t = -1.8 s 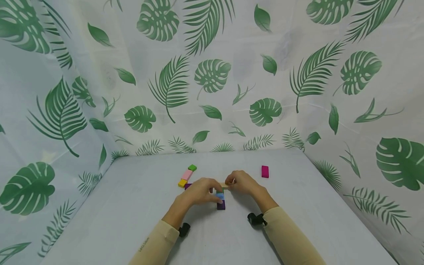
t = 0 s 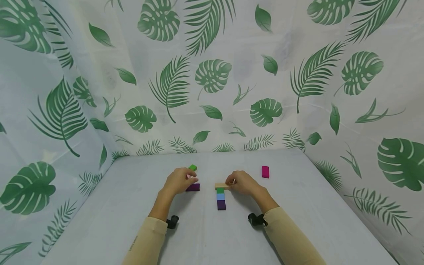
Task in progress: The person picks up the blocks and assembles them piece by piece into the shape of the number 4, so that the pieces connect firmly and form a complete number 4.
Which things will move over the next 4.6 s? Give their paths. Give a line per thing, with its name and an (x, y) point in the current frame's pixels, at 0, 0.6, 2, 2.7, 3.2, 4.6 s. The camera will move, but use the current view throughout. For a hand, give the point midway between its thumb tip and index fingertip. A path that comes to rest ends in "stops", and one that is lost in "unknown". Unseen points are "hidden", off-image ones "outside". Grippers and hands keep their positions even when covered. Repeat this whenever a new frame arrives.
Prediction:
long purple block: (193, 188) (193, 188) (194, 188) (194, 187) (195, 187) (202, 186)
left hand: (204, 178) (202, 187) (201, 188) (202, 186) (202, 186) (209, 185)

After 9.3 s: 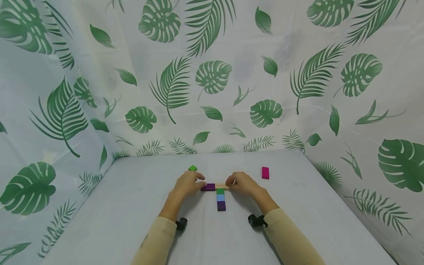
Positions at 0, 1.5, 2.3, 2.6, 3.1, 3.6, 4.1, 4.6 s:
small yellow block: (181, 184) (181, 184) (181, 184) (184, 184) (185, 183) (187, 184) (188, 184) (190, 184)
left hand: (212, 181) (199, 176) (195, 179) (195, 181) (194, 183) (195, 183) stops

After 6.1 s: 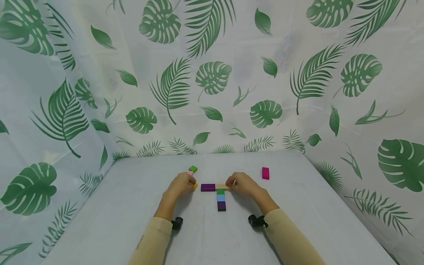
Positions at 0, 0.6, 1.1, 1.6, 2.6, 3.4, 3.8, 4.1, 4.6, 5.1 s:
left hand: (203, 184) (205, 184) (206, 184) (206, 184) (207, 184) (207, 182) (206, 180) (205, 179) (200, 176) (198, 176)

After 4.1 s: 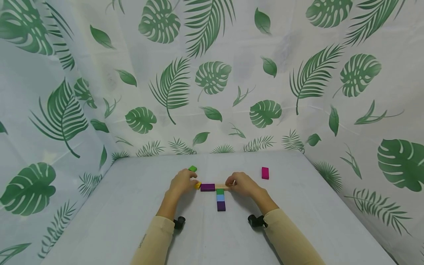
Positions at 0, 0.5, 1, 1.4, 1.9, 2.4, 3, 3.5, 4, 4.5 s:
left hand: (205, 179) (200, 176) (198, 176) (198, 181) (197, 182) (195, 181) (196, 182) (198, 182) (200, 180) (202, 177)

